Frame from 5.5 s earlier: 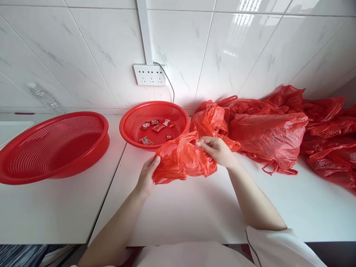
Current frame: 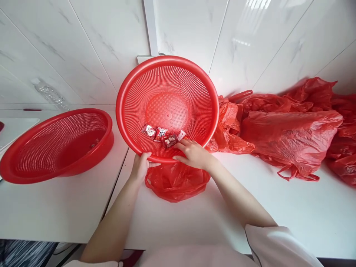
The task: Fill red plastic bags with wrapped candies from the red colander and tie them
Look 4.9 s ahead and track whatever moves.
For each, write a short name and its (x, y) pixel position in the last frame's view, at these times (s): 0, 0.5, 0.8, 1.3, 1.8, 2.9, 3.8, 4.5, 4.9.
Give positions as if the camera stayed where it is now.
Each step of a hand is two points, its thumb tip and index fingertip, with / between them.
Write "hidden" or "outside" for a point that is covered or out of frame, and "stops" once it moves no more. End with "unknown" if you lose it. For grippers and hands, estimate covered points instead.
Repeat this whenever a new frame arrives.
red plastic colander: (167, 109) (162, 107) (163, 107) (169, 111) (163, 110) (175, 113) (173, 113) (179, 113) (173, 112)
small red wrapped candy: (176, 145) (176, 156) (169, 179) stops
red and gold wrapped candy: (181, 131) (182, 135) (183, 138) (184, 138) (186, 138) (181, 181) stops
pink and white wrapped candy: (181, 135) (181, 135) (181, 135) hidden hidden hidden (187, 143) (179, 175) (179, 175)
dark red candy packet: (171, 140) (171, 140) (171, 140) (171, 140) (171, 140) (171, 140) hidden hidden (182, 145)
right hand: (176, 157)/(175, 148) (179, 155)/(178, 159) (184, 144)/(182, 146) (184, 157)/(177, 150) (186, 141)/(180, 136) (184, 151)/(180, 151) (187, 143)/(181, 140) (183, 150)/(180, 148) (187, 147)/(179, 142)

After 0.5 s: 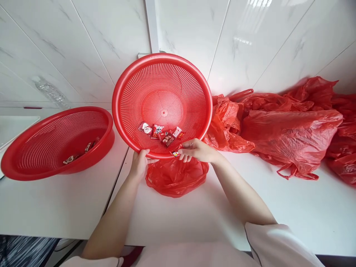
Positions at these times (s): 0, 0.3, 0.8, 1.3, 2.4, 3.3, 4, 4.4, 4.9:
red plastic colander: (162, 105) (163, 105) (170, 109) (163, 108) (175, 111) (174, 111) (179, 111) (173, 110) (171, 110)
small red wrapped candy: (176, 154) (170, 176) stops
red and gold wrapped candy: (182, 134) (183, 137) (184, 136) (186, 136) (181, 179) stops
pink and white wrapped candy: (177, 132) (177, 132) hidden hidden hidden (187, 141) (179, 173) stops
dark red candy packet: (168, 139) (168, 139) (168, 139) (168, 139) (168, 139) hidden hidden (182, 143) (184, 160)
right hand: (179, 153)/(178, 157) (184, 142)/(182, 144) (184, 155)/(177, 149) (186, 139)/(181, 135) (184, 149)/(180, 149) (187, 141)/(181, 138) (183, 148)/(180, 146) (187, 145)/(179, 141) (186, 144)/(181, 149)

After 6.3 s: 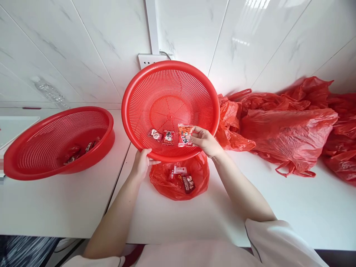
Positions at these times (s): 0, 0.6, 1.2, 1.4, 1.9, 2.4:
red plastic colander: (170, 111) (182, 113) (169, 110) (169, 110) (181, 114) (168, 115)
red candy packet with black and white print: (186, 135) (177, 176) stops
red and white candy packet: (169, 137) (176, 139) (182, 140) (185, 152) hidden hidden
red candy with white cartoon face: (156, 135) (156, 135) (156, 135) (156, 135) (173, 153) (180, 159)
right hand: (187, 138)/(183, 131) (173, 158)/(171, 141) (184, 138)/(179, 138) (185, 140)/(177, 147) (176, 168)/(169, 151) (185, 149)/(180, 152)

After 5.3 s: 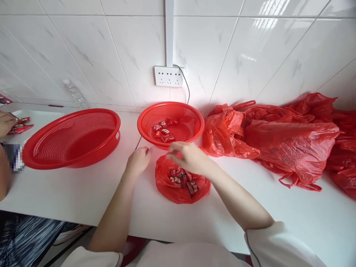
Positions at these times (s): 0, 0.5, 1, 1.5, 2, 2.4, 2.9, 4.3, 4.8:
red plastic bag: (182, 180) (186, 175) (201, 159) (203, 155) (200, 159) (199, 154) (194, 151) (194, 162) (200, 168)
left hand: (157, 151)/(154, 158) (163, 177)/(163, 180) (146, 152)/(139, 151) (177, 135)/(179, 106) (207, 154)/(202, 155) (196, 135)/(198, 142) (186, 128)/(192, 134) (182, 146)/(182, 156) (168, 167)/(174, 170)
right hand: (171, 158)/(169, 157) (210, 156)/(209, 155) (254, 124)/(255, 123) (240, 117)/(236, 107) (200, 148)/(195, 147) (205, 147)/(201, 130) (232, 122)/(230, 124) (213, 138)/(207, 141) (236, 153)/(228, 148)

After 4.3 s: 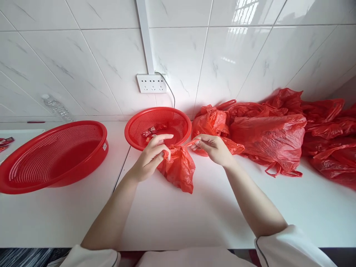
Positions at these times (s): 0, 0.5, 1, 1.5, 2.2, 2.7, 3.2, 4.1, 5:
red plastic bag: (179, 168) (188, 171) (218, 172) outside outside outside hidden hidden hidden
red plastic bag: hidden hidden hidden hidden (216, 123) (237, 124) (209, 148) (177, 165) (181, 172)
orange and white snack packet: hidden hidden hidden hidden hidden hidden (197, 168) hidden (171, 139)
left hand: (166, 153)/(168, 162) (157, 175)/(163, 177) (158, 156)/(159, 147) (158, 154)/(157, 144) (158, 156)/(157, 145) (159, 156)/(157, 144) (190, 173)/(177, 143) (171, 163)/(177, 164) (173, 169)/(172, 170)
right hand: (196, 141)/(192, 145) (221, 152)/(213, 148) (222, 159)/(225, 162) (353, 114)/outside (214, 135)/(215, 137) (271, 110)/(262, 108) (267, 124)/(253, 128) (183, 172)/(182, 170) (183, 155)/(181, 154)

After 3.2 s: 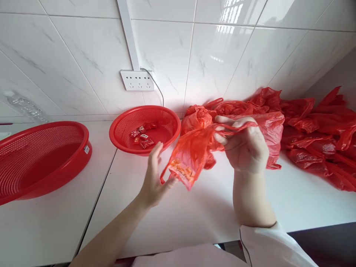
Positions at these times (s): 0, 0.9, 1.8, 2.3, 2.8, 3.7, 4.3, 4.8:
red plastic bag: (194, 151) (164, 167) (168, 175) (171, 172) (168, 178) (158, 174) stops
red plastic colander: (145, 130) (145, 130) (145, 130) (145, 130) (145, 130) (145, 130) (141, 127) (131, 118)
orange and white snack packet: (182, 172) hidden (158, 140) stops
left hand: (178, 175)/(163, 145) (159, 165)/(166, 165) (162, 170)/(161, 172) (145, 180)/(141, 167) (157, 180)/(158, 174) (137, 159)/(137, 164) (127, 150)/(130, 146) (130, 160)/(130, 154)
right hand: (249, 125)/(236, 128) (172, 174)/(171, 172) (170, 157)/(169, 156) (196, 175)/(188, 162) (181, 180)/(182, 180) (178, 169)/(172, 161) (165, 140)/(161, 139) (165, 145)/(162, 143)

